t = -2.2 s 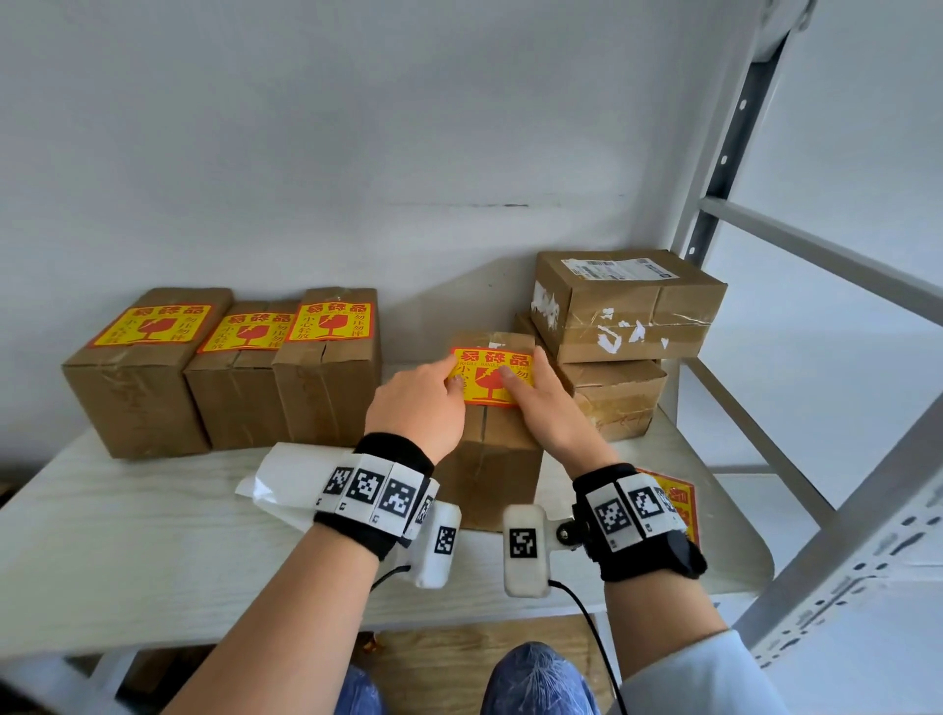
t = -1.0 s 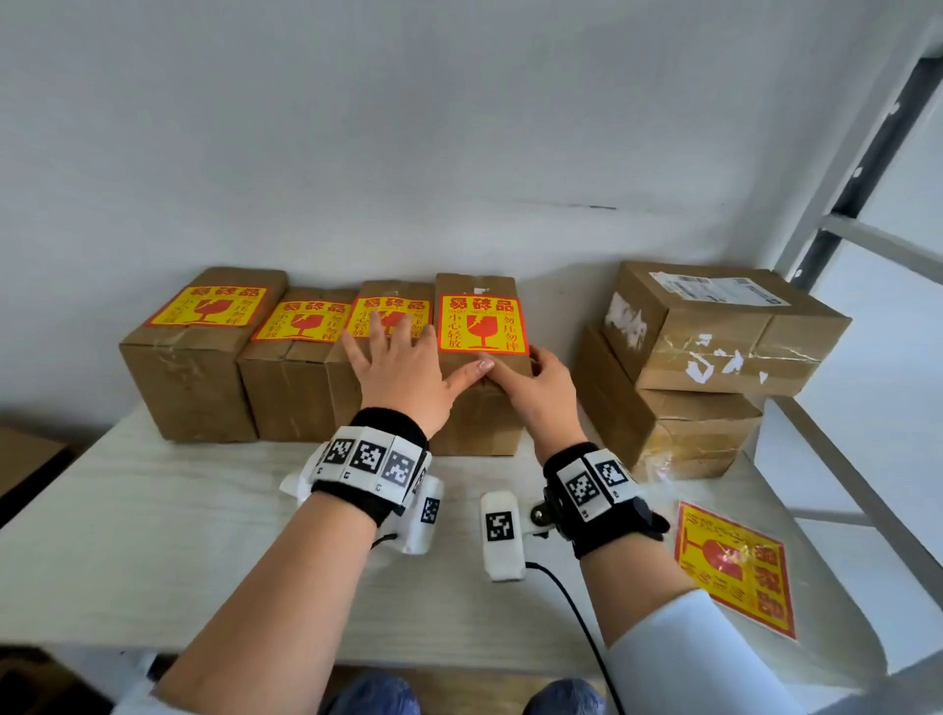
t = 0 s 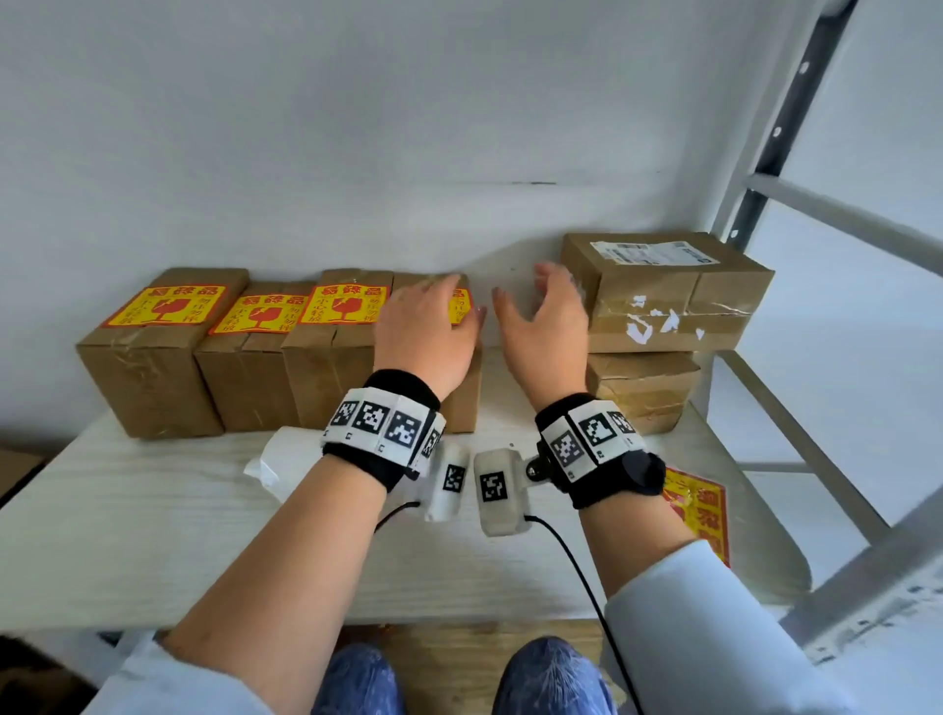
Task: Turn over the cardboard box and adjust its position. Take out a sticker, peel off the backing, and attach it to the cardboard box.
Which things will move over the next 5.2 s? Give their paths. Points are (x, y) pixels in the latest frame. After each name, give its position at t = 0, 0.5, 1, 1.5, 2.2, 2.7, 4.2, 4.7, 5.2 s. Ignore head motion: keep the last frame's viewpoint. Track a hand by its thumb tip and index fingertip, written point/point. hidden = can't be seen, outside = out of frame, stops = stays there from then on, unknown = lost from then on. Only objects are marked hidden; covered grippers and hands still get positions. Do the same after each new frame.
cardboard box with torn label scraps: (663, 292) (652, 288) (666, 274) (594, 291) (591, 378) (572, 476) (533, 476) stops
clear bag of fragile stickers: (695, 513) (695, 513) (695, 513) (695, 513) (695, 513) (695, 513) (681, 536) (770, 522) (764, 561)
left hand: (482, 301)/(458, 269) (637, 309)/(605, 246) (614, 282)/(604, 248) (493, 320)/(485, 283) (522, 398)/(463, 311) (601, 445)/(543, 398) (621, 483)/(606, 480) (675, 444)/(692, 447) (671, 460)/(674, 434)
right hand: (501, 287)/(539, 265) (708, 282)/(753, 258) (749, 277)/(779, 262) (713, 336)/(747, 346) (671, 451)/(702, 449) (535, 529)/(641, 465) (748, 513)/(778, 481) (790, 473)/(824, 439) (772, 476)/(794, 437)

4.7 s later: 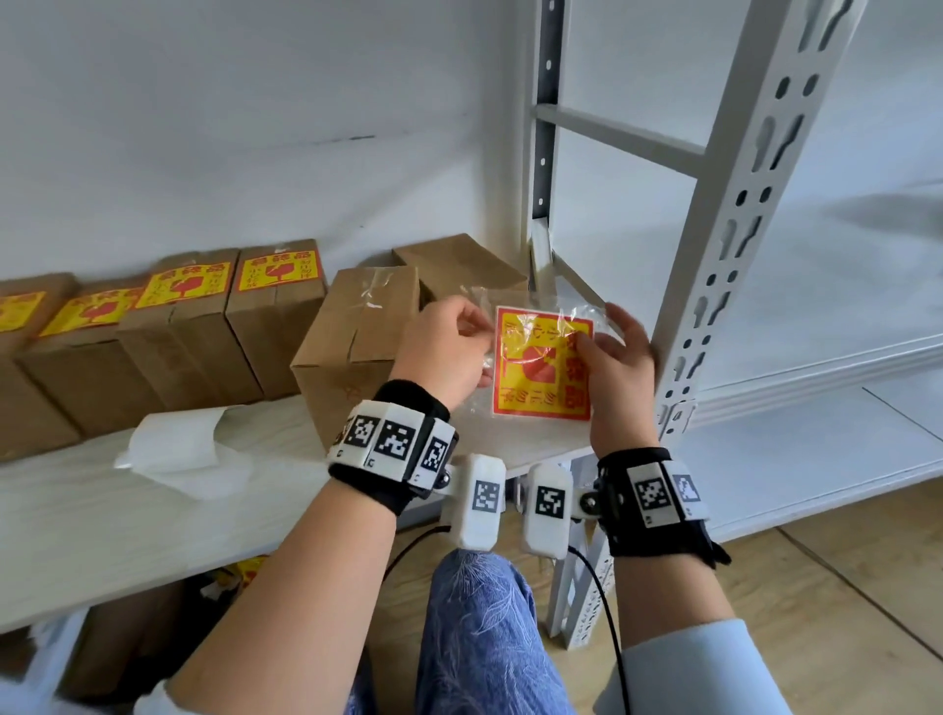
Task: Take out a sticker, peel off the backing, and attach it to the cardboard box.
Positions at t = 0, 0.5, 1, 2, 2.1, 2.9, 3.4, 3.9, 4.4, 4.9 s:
clear bag of fragile stickers: (541, 363) (513, 370) (549, 380) (521, 412) stops
yellow and red fragile sticker: hidden (505, 368) (427, 328) (405, 328) (399, 331) (353, 314) (341, 319) (343, 318) (342, 319) (335, 320)
left hand: (484, 331)/(492, 328) (468, 337)/(467, 317) (386, 295)/(382, 282) (355, 311)/(348, 294) (352, 307)/(344, 293) (350, 326)/(370, 323) (343, 334)/(364, 330) (345, 323)/(367, 334) (334, 333)/(361, 339) (332, 337)/(356, 343)
right hand: (581, 336)/(603, 305) (554, 335)/(571, 304) (594, 358)/(611, 325) (522, 295)/(516, 296) (485, 279)/(477, 283) (373, 319)/(356, 301) (370, 333)/(354, 322) (375, 334)/(359, 323) (368, 338)/(354, 327) (366, 340)/(351, 330)

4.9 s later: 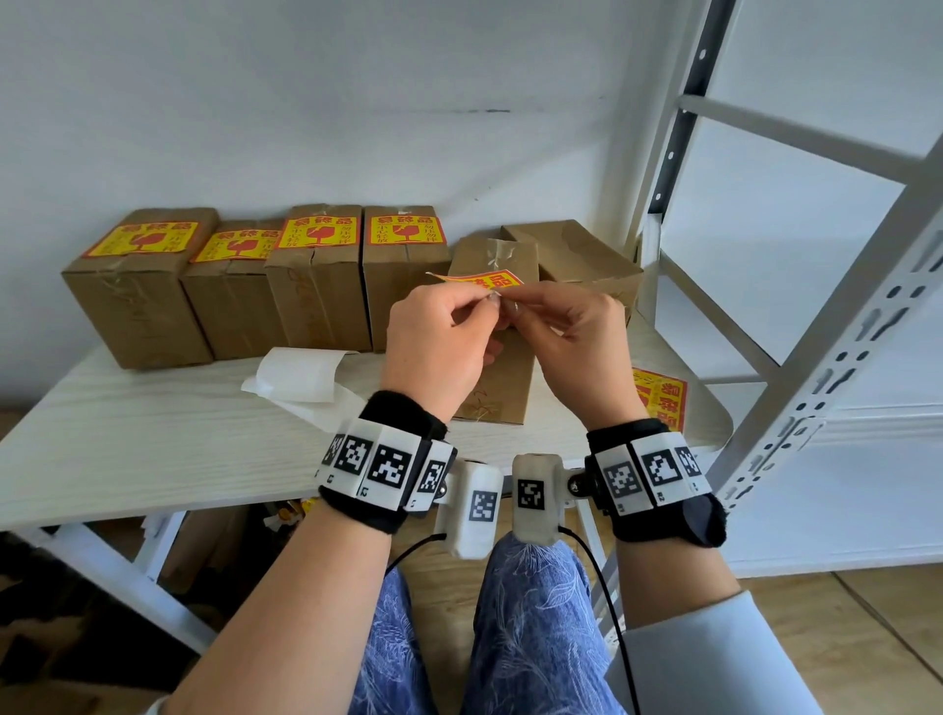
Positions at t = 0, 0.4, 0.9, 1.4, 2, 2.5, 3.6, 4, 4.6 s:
yellow and red fragile sticker: (489, 280) (487, 282) (483, 283) (489, 289) (522, 272) (486, 251) (463, 239) (445, 268) (495, 238)
white sticker backing sheet: hidden hidden hidden hidden (470, 272) (439, 269) (287, 366) stops
left hand: (487, 295)/(504, 306) (487, 294)/(504, 312) (489, 294)/(505, 316) (490, 300)/(507, 311) (418, 292)/(437, 300) (336, 291)/(350, 305) (323, 315)/(303, 307) (414, 212)/(443, 290) (484, 237)/(493, 244)
right hand: (515, 303)/(500, 293) (511, 305)/(495, 295) (510, 298)/(496, 296) (528, 282)/(515, 291) (565, 248)/(551, 265) (537, 228)/(522, 248) (522, 228)/(511, 242) (472, 244)/(474, 253) (563, 234)/(539, 274)

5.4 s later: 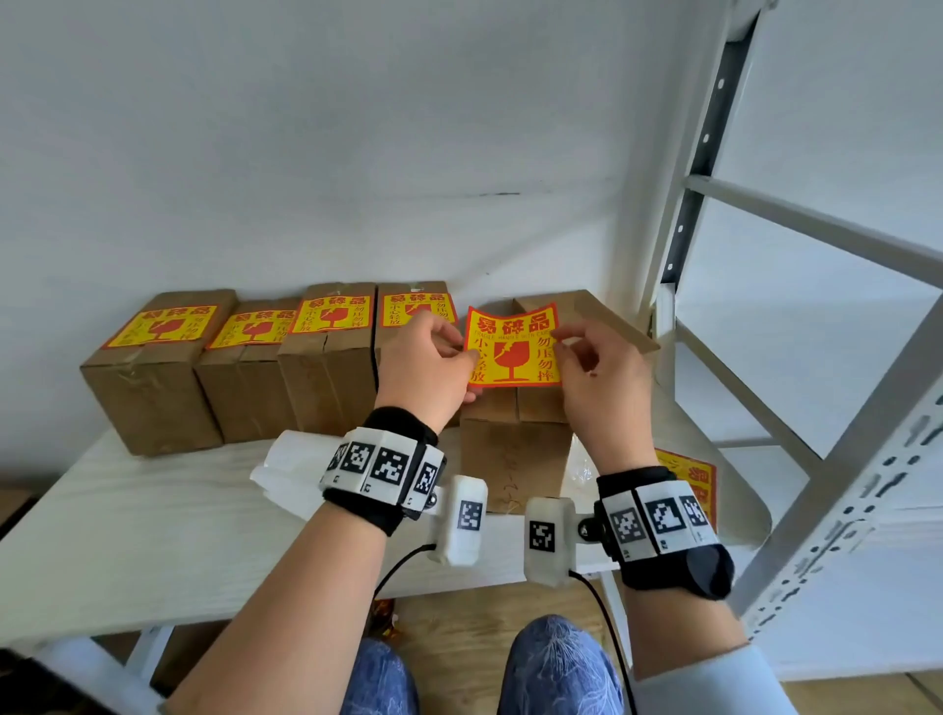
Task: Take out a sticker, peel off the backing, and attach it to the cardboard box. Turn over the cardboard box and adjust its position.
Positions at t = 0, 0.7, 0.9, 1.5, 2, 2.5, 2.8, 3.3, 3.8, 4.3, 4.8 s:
cardboard box with torn label scraps: (514, 420) (514, 420) (514, 420) (514, 420) (514, 420) (518, 413) (513, 389) (491, 342) (488, 327) stops
taped cardboard box with shipping label: (597, 332) (597, 332) (597, 332) (597, 332) (597, 332) (597, 332) (597, 332) (597, 332) (595, 348) (627, 306) (577, 282)
yellow and red fragile sticker: (513, 346) (510, 357) (510, 356) (509, 359) (506, 362) (520, 362) (514, 342) (486, 306) stops
left hand: (474, 347)/(462, 338) (474, 347)/(473, 350) (475, 344)/(474, 346) (476, 343)/(481, 346) (482, 349)/(466, 382) (498, 363)/(471, 356) (477, 350)/(462, 335) (483, 354)/(482, 348) (522, 361)/(527, 364) (558, 364)/(553, 357) (583, 344)/(504, 310)
right hand: (563, 343)/(552, 332) (553, 344)/(541, 343) (546, 343)/(539, 347) (532, 350)/(529, 348) (543, 360)/(531, 343) (504, 374)/(543, 370) (523, 343)/(546, 364) (512, 327)/(527, 344) (570, 368)/(635, 319) (631, 330)/(683, 334) (666, 349)/(621, 360)

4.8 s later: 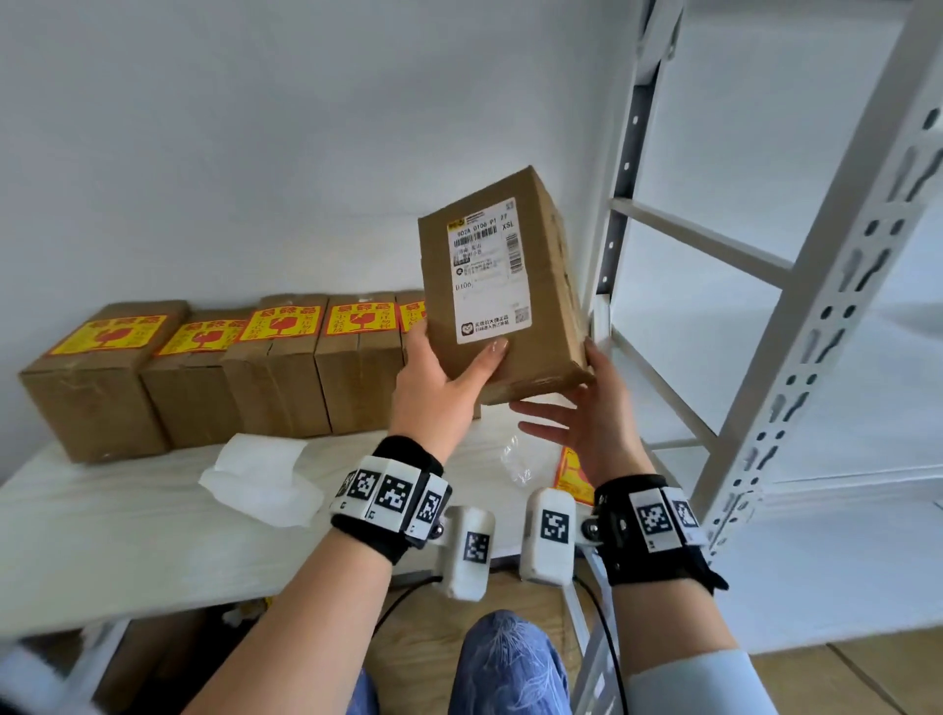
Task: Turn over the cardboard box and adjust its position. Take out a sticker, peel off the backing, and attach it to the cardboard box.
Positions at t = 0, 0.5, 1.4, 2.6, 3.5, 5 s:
taped cardboard box with shipping label: (501, 288) (480, 382) (428, 458) stops
clear bag of fragile stickers: (575, 475) (575, 475) (575, 475) (598, 488) (633, 443) (533, 455)
left hand: (503, 341)/(439, 314) (433, 377)/(422, 434) (397, 393)/(404, 426) (561, 461)/(537, 442) (556, 400)/(565, 363) (469, 387)/(467, 388)
right hand: (581, 346)/(546, 358) (558, 367)/(558, 387) (444, 406)/(473, 404) (621, 463)/(629, 445) (651, 430)/(647, 416) (584, 401)/(577, 409)

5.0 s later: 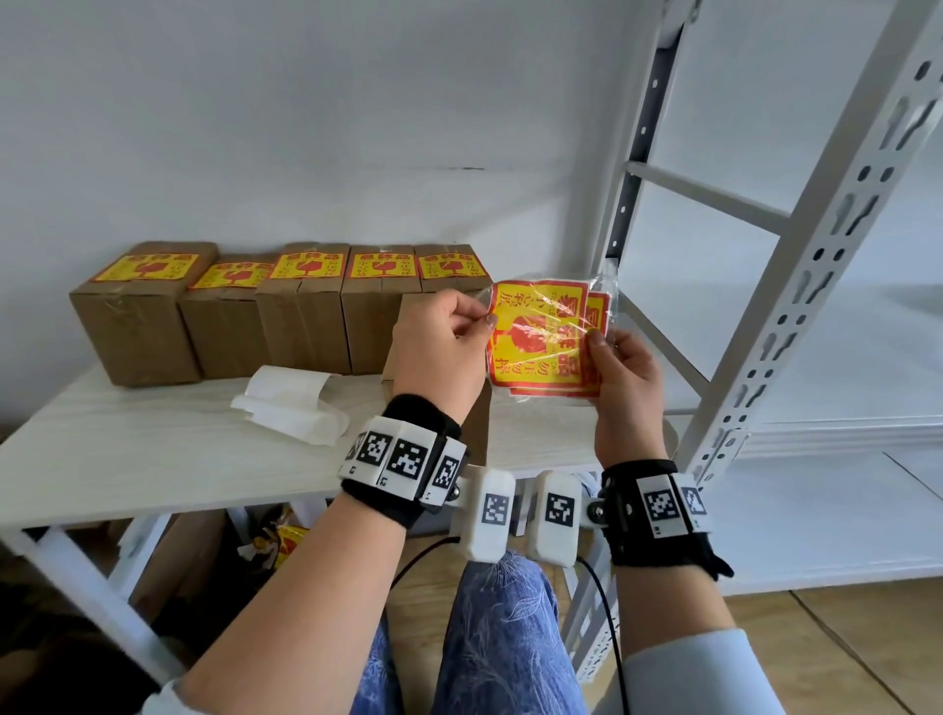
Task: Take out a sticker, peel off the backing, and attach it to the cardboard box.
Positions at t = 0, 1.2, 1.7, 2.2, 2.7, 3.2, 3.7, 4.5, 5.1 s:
clear bag of fragile stickers: (557, 342) (526, 406) stops
yellow and red fragile sticker: (536, 335) (502, 334) (508, 364) (473, 315) (471, 316) (480, 320) (491, 338) (553, 312) (482, 295)
white sticker backing sheet: hidden hidden hidden hidden hidden hidden hidden (353, 303) (328, 399)
left hand: (492, 313)/(490, 312) (450, 323)/(465, 290) (483, 331)/(473, 298) (456, 322)/(470, 322) (460, 322)/(469, 320) (466, 324)/(476, 319) (471, 327)/(480, 327) (306, 310)/(314, 308) (338, 321)/(349, 334)
right hand: (593, 336)/(587, 340) (588, 336)/(587, 336) (498, 308)/(493, 307) (474, 316)/(465, 304) (484, 323)/(466, 305) (488, 321)/(471, 307) (492, 315)/(480, 316) (606, 311)/(587, 308) (525, 277)/(514, 276)

